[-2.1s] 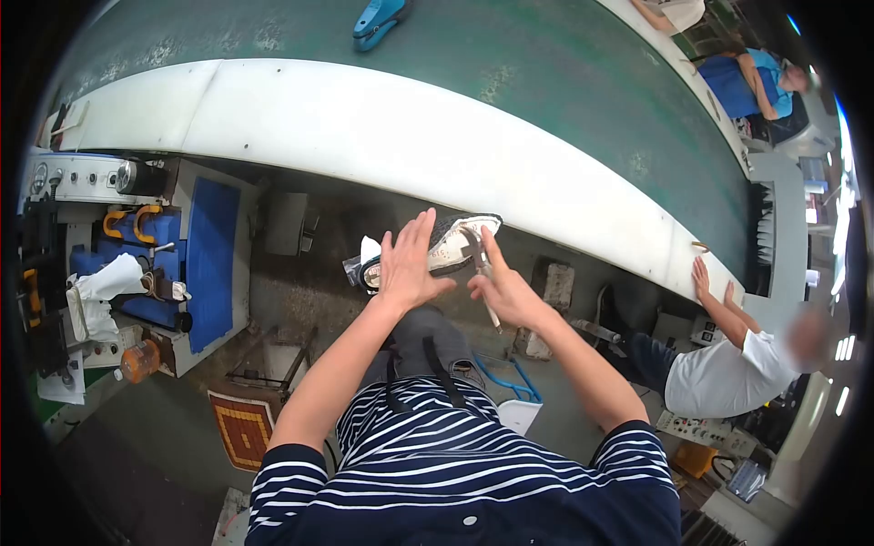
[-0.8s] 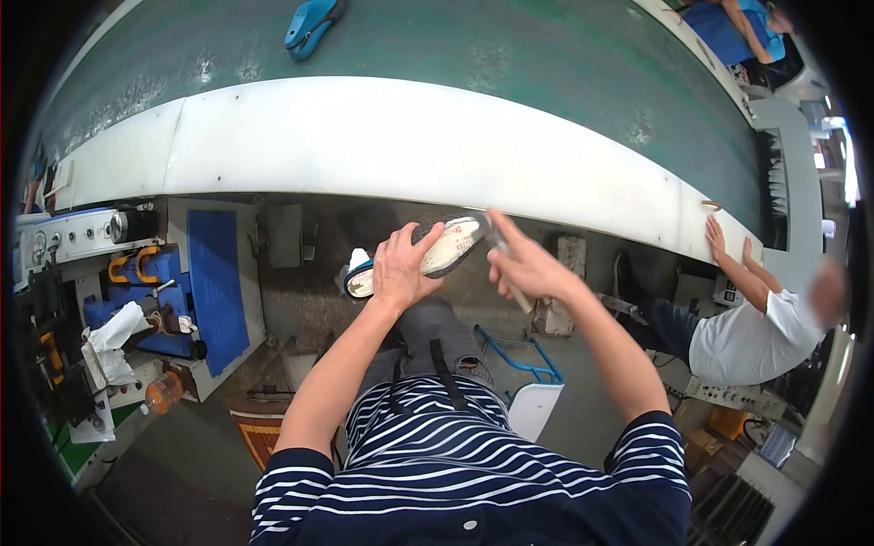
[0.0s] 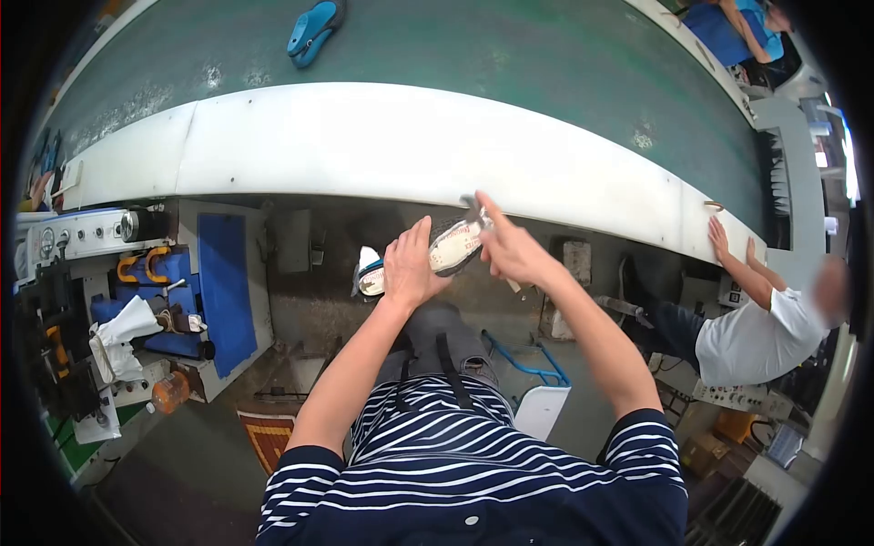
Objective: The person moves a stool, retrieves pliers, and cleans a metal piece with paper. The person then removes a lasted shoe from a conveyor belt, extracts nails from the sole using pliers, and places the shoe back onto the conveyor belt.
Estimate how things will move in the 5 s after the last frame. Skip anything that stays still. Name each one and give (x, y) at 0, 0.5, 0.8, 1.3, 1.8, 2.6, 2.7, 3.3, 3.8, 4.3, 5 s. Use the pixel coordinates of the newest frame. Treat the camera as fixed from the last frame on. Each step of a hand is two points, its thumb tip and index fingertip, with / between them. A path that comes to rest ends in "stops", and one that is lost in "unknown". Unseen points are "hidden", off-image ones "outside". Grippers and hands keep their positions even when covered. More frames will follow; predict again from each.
black pointed shoe on blue last: (430, 255) (425, 248) (427, 245) (387, 188) (353, 276) (505, 42) (506, 44) (488, 49) stops
metal lasting pliers: (488, 235) (441, 251) (534, 223) (512, 277) (431, 331) (515, 82) (517, 87) (514, 198) (526, 279) (532, 335) (591, 348)
left hand: (445, 273)/(429, 217) (443, 263)/(418, 213) (441, 260)/(415, 211) (397, 232)/(357, 191) (303, 269)/(333, 245) (376, 270)/(368, 263) (380, 274)/(374, 268) (376, 283)/(373, 272) (363, 379)/(354, 368) (386, 389)/(373, 377) (510, 311)/(505, 298)
right hand: (485, 233)/(485, 189) (456, 253)/(453, 201) (501, 237)/(524, 196) (502, 276)/(528, 243) (420, 300)/(406, 285) (491, 66)/(522, 72) (494, 72)/(522, 76) (502, 202)/(511, 194) (539, 391)/(540, 385) (529, 351)/(529, 335) (588, 353)/(588, 342)

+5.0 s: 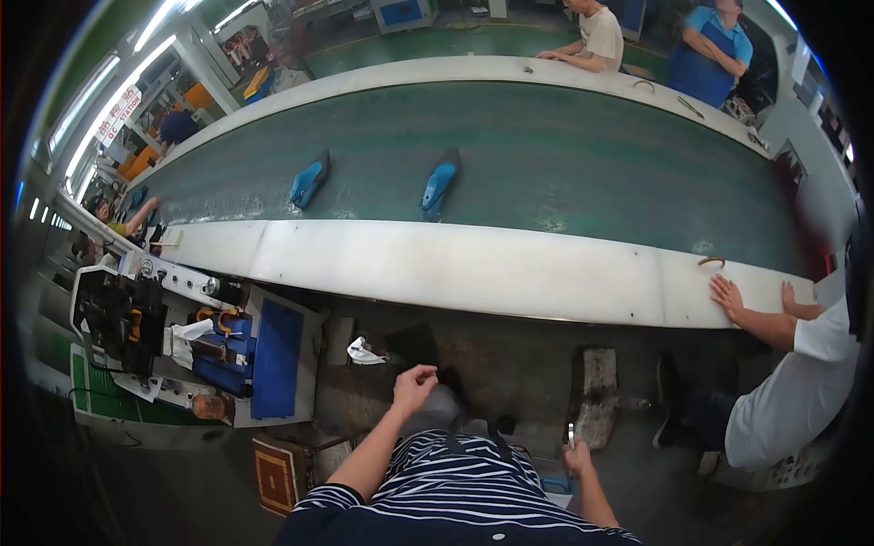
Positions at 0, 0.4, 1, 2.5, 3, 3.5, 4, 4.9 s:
black pointed shoe on blue last: (440, 184) (440, 184) (440, 184) (368, 200) (299, 218) (237, 190) (257, 167) (222, 181)
black pointed shoe on blue last: (310, 180) (310, 180) (310, 180) (310, 180) (310, 180) (310, 180) (310, 180) (229, 182)
metal lasting pliers: (571, 441) (583, 297) (568, 263) (538, 251) (495, 245) (373, 233) (346, 223) (345, 225)
left hand: (434, 378)/(433, 369) (379, 260)/(365, 246) (389, 254)/(375, 243) (353, 227)/(359, 227) (305, 253)/(299, 249) (245, 210)/(238, 208) (270, 183)/(262, 180) (225, 187)/(229, 191)
right hand: (565, 446)/(569, 436) (576, 307)/(588, 294) (564, 264)/(577, 262) (525, 248)/(531, 244) (486, 245)/(489, 243) (369, 237)/(367, 234) (343, 228)/(343, 224) (342, 227)/(346, 227)

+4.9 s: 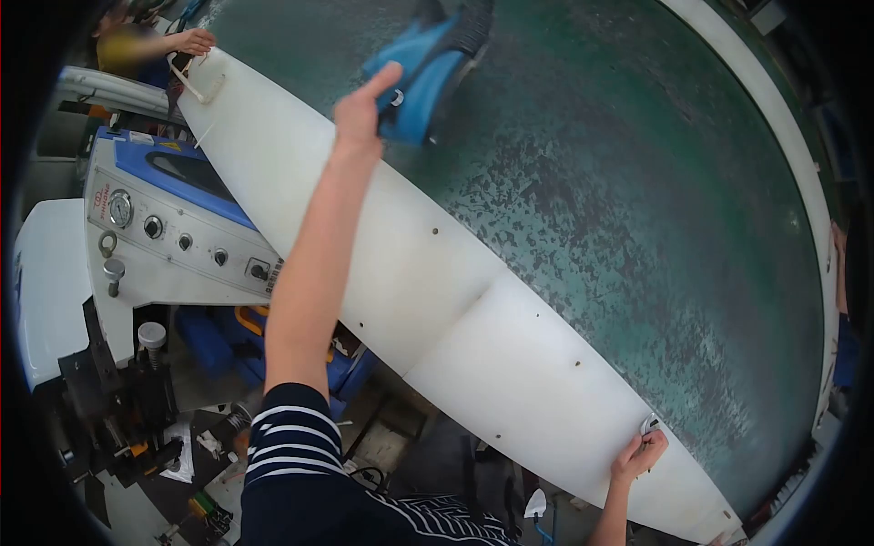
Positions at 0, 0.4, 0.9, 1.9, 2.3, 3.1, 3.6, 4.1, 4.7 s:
black pointed shoe on blue last: (407, 57) (315, 27) (311, 23) (101, 96) stops
black pointed shoe on blue last: (440, 79) (342, 41) (344, 26) (294, 57) stops
metal lasting pliers: (646, 437) (650, 437) (652, 440) (651, 463) (649, 489) outside outside (699, 513) (696, 512)
left hand: (395, 64)/(398, 72) (332, 47)/(300, 41) (335, 53)/(304, 38) (553, 492)/(555, 481) outside/(505, 536) (540, 529)/(543, 522) (613, 508)/(624, 498) (638, 479)/(631, 469) (641, 486)/(633, 474)
right hand: (641, 436)/(645, 440) (641, 435)/(646, 441) (642, 438)/(648, 440) (647, 459)/(651, 462) (640, 490)/(654, 486) outside outside (692, 516)/(702, 512) (695, 514)/(700, 511)

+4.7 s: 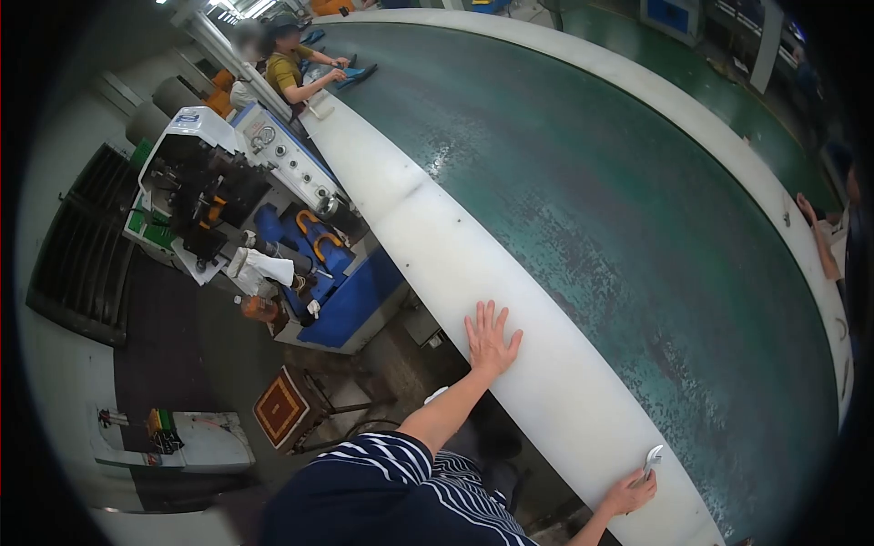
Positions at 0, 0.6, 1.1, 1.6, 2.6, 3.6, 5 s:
right hand: (644, 471)/(654, 472) (643, 477)/(653, 477) (638, 477)/(648, 478) (638, 476)/(648, 478) (639, 474)/(651, 475) (610, 499)/(625, 501) outside/(429, 545)

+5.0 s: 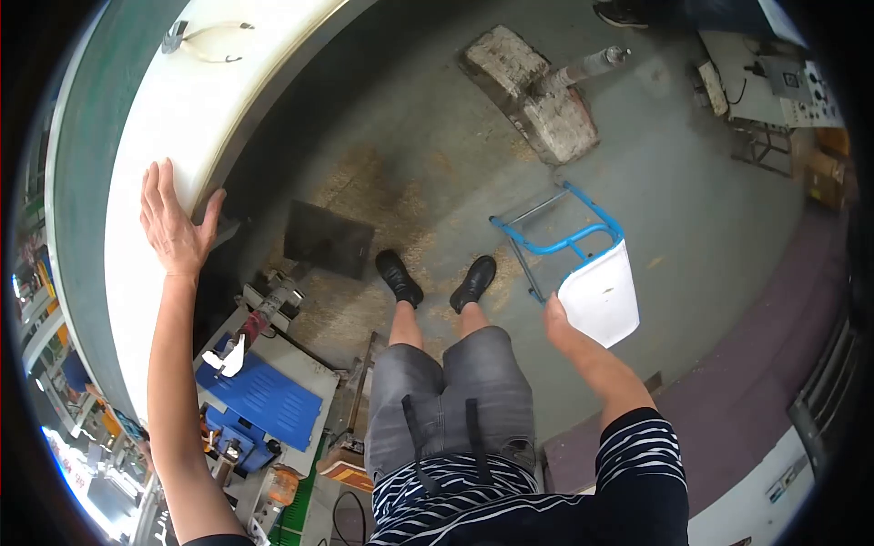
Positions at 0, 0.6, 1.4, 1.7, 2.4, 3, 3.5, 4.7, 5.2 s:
metal lasting pliers: (199, 40) (199, 40) (199, 40) (199, 40) (199, 40) outside outside outside outside
stool with white seat and blue frame: (587, 276) (569, 300) (378, 234) (383, 234) (321, 213) stops
right hand: (551, 327)/(550, 313) (581, 323)/(588, 300) (426, 206)/(439, 205) (432, 208)/(447, 205) (190, 51)/(186, 11) outside outside outside (601, 51)/(611, 29)

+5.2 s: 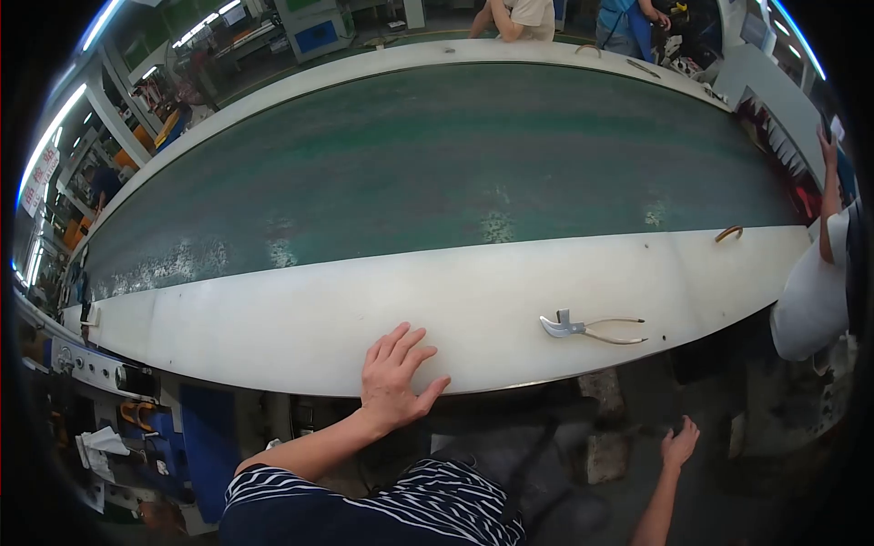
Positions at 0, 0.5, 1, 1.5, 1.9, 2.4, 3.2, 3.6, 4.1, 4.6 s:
metal post stand with worn block base: (606, 430) (614, 425) (622, 420) (610, 439) (599, 451) (591, 462) stops
left hand: (441, 379)/(431, 353) (445, 378)/(439, 354) (450, 373)/(446, 346) (447, 375)/(444, 350) (448, 375)/(441, 350) (442, 375)/(433, 351) (440, 370)/(432, 346) (437, 373)/(429, 348) (371, 211)/(359, 200) (376, 233)/(367, 232)
right hand: (673, 431)/(687, 418) (653, 432)/(675, 429) (657, 425)/(661, 423) (636, 448)/(642, 447) (622, 466)/(630, 464) (705, 441)/(710, 434) (609, 299)/(614, 300) (618, 288)/(623, 291) stops

